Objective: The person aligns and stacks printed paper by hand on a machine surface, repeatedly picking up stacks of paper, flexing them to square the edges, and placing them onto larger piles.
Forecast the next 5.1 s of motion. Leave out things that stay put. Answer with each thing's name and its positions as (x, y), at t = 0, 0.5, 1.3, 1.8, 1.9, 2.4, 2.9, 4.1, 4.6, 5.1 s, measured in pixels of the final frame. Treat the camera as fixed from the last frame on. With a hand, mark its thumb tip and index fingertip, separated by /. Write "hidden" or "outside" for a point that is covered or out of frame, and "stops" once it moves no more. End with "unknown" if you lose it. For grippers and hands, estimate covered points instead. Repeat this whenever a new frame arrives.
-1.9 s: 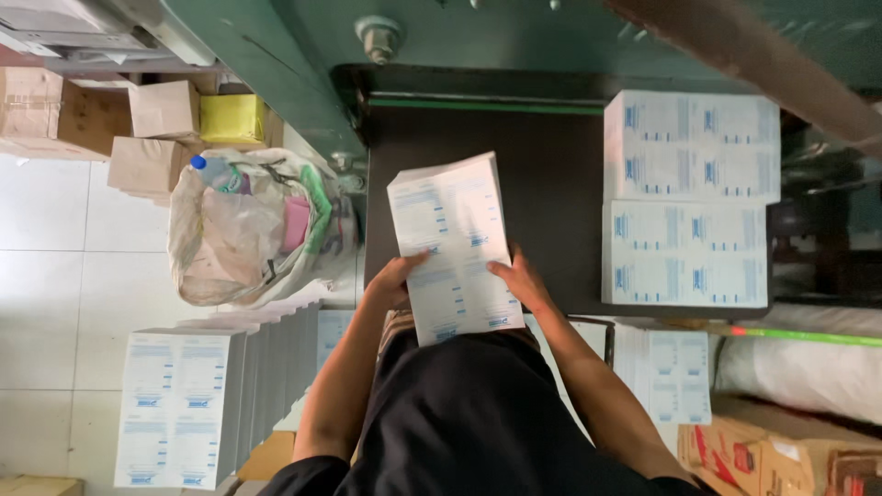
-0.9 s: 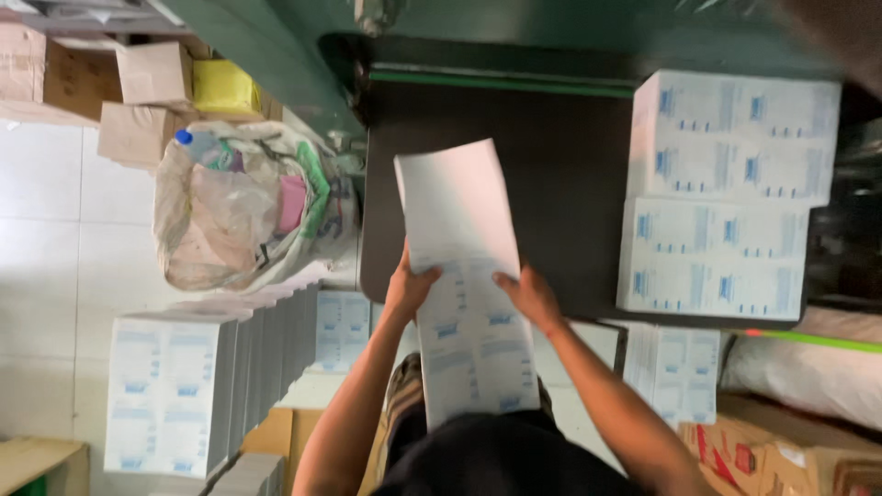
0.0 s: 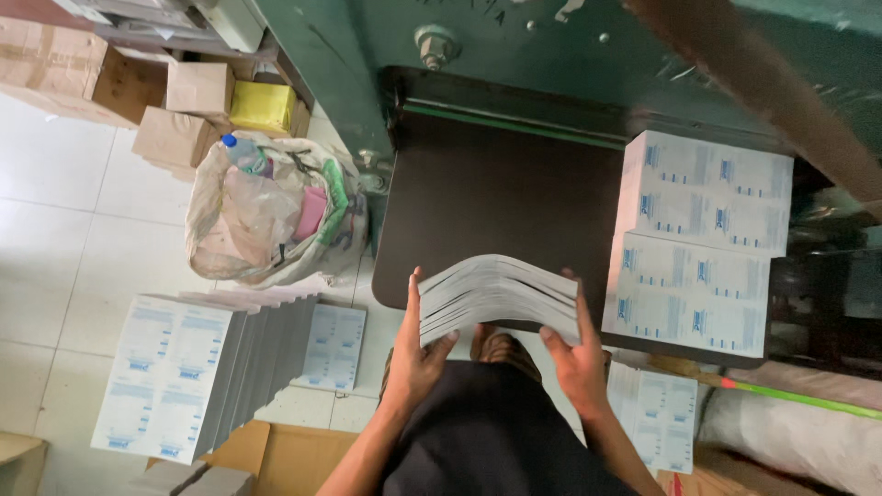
stack of blue-printed white sheets: (496, 292) (492, 275) (494, 287) (497, 290) (499, 261) (504, 292) (486, 289) (497, 257) (499, 258) (504, 254)
left hand: (457, 337)/(411, 282) (452, 316)/(431, 269) (446, 317)/(427, 263) (446, 315)/(431, 264) (448, 308)/(425, 255) (447, 319)/(432, 272) (445, 310)/(425, 263) (432, 293)/(405, 255) (431, 286)/(405, 235) (437, 291)/(408, 243)
right hand: (544, 334)/(576, 286) (546, 315)/(558, 283) (524, 315)/(542, 258) (525, 314)/(539, 260) (523, 307)/(541, 258) (583, 323)/(584, 255) (503, 320)/(475, 269) (549, 287)/(573, 258) (561, 281)/(581, 246) (567, 279)/(588, 260)

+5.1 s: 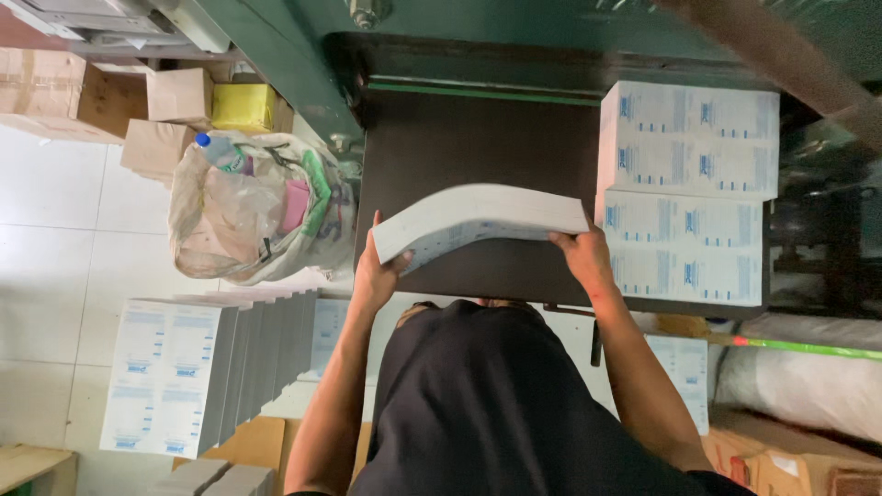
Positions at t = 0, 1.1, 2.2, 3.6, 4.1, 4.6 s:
stack of blue-printed white sheets: (478, 218) (477, 263) (691, 261) (696, 255) (704, 245) (700, 238)
left hand: (412, 261)/(379, 216) (404, 287)/(397, 263) (643, 250)/(609, 246) (651, 232)/(624, 240) (619, 236)/(607, 241) (687, 231)/(663, 191)
right hand: (547, 238)/(568, 216) (553, 286)/(561, 266) (780, 272)/(770, 271) (796, 264)/(758, 270) (667, 232)/(726, 190) (706, 231)/(743, 193)

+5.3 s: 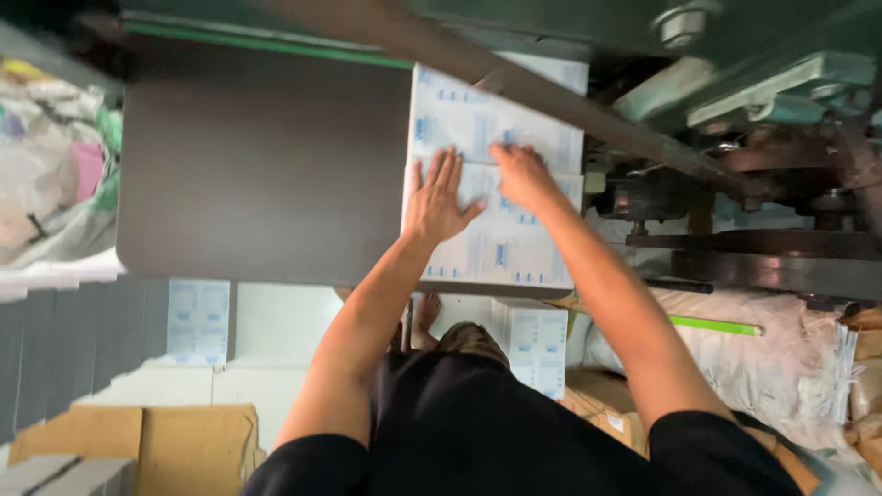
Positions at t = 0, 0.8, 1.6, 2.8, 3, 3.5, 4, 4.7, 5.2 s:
stack of blue-printed white sheets: (492, 225) (345, 219) (261, 153) stops
thick stack of blue-printed white sheets: hidden (494, 218) (495, 227) (506, 290) (506, 298) (547, 245) (544, 238) (533, 259) (523, 253)
left hand: (493, 208)/(463, 160) (276, 272)/(282, 262) (396, 258)/(379, 242) (437, 309)/(412, 284) (443, 289)/(415, 279) (450, 293)/(419, 225) (457, 291)/(428, 228) (422, 287)/(408, 216) (420, 279)/(400, 208)
right hand: (501, 181)/(486, 155) (487, 198)/(518, 151) (567, 251)/(578, 251) (574, 316)/(564, 311) (567, 305)/(562, 301) (575, 307)/(601, 274) (561, 296)/(598, 266) (576, 304)/(608, 265) (561, 302)/(593, 268)

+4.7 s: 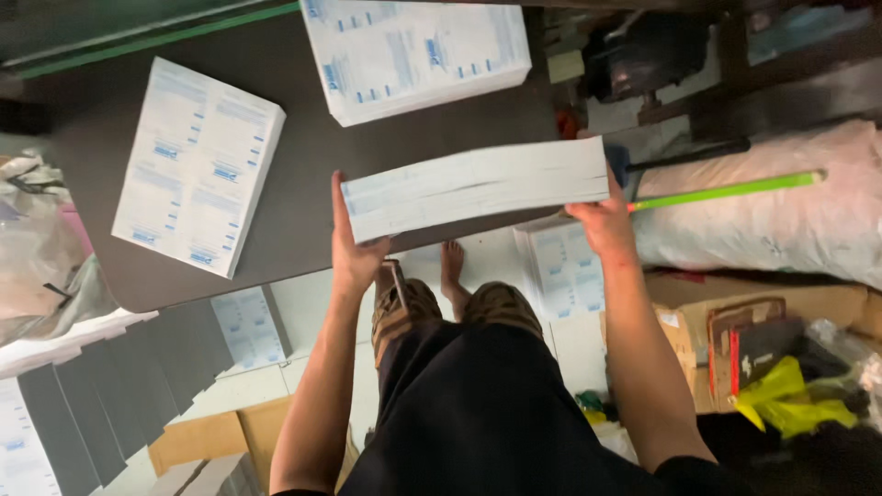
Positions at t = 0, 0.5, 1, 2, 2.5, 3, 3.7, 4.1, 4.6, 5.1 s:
thick stack of blue-printed white sheets: (477, 186) (471, 182) (475, 174) (361, 329) (290, 405) (241, 348) (228, 337) stops
left hand: (384, 252)/(336, 184) (383, 243)/(330, 178) (384, 243)/(341, 170) (279, 429)/(275, 379) (271, 473)/(279, 452) (255, 385)/(252, 382) (233, 391)/(243, 397) outside unknown
right hand: (559, 216)/(584, 160) (544, 219)/(572, 169) (555, 211)/(580, 166) (467, 275)/(454, 241) (295, 350)/(299, 337) (228, 321)/(224, 316) (206, 320)/(207, 297) (295, 341)/(303, 324) (364, 376)/(382, 356) (479, 399)/(486, 395)

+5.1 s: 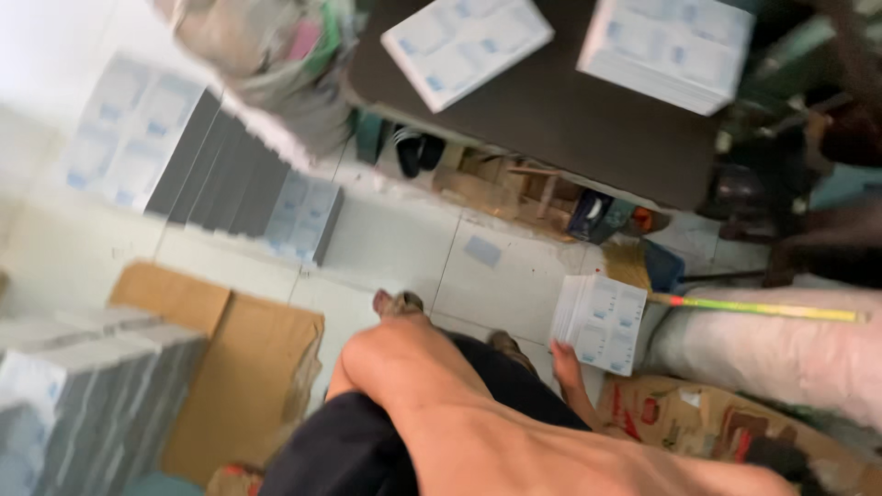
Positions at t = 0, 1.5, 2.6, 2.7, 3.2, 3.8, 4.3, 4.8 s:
stack of blue-printed white sheets: (466, 41) (451, 43) (488, 77) (506, 52) (506, 47) (512, 47) (530, 96) (616, 129)
left hand: outside (416, 89)/(397, 96) (419, 77)/(416, 77) (415, 69)/(417, 52) (434, 44)/(431, 32) (435, 51)/(431, 46) (455, 106)/(456, 108) (567, 128)/(563, 131)
right hand: (551, 345)/(549, 352) (507, 16)/(530, 9) (527, 119)/(537, 120) (546, 107)/(557, 104) (542, 111)/(559, 98) (545, 103)/(549, 95) (577, 149)/(578, 147) unknown

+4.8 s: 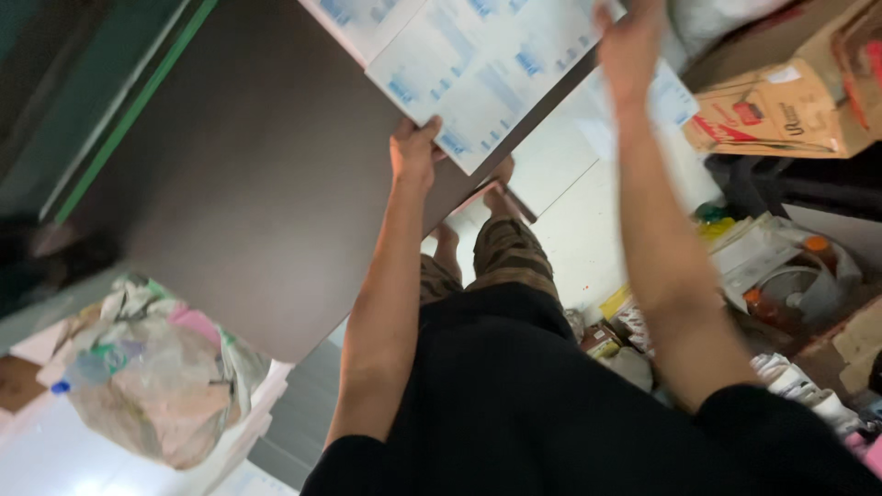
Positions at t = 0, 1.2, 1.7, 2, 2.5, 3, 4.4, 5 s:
stack of blue-printed white sheets: (489, 69) (508, 24) stops
stack of blue-printed white sheets: (653, 107) (653, 107) (653, 107) (652, 91) (664, 83) (716, 113) (344, 254) (297, 221)
left hand: (442, 123)/(439, 123) (512, 262)/(500, 254) (607, 246)/(596, 244) (606, 232)/(596, 230) (606, 224)/(592, 226) (597, 232)/(584, 227) (315, 334)/(304, 324) (292, 347)/(266, 334)

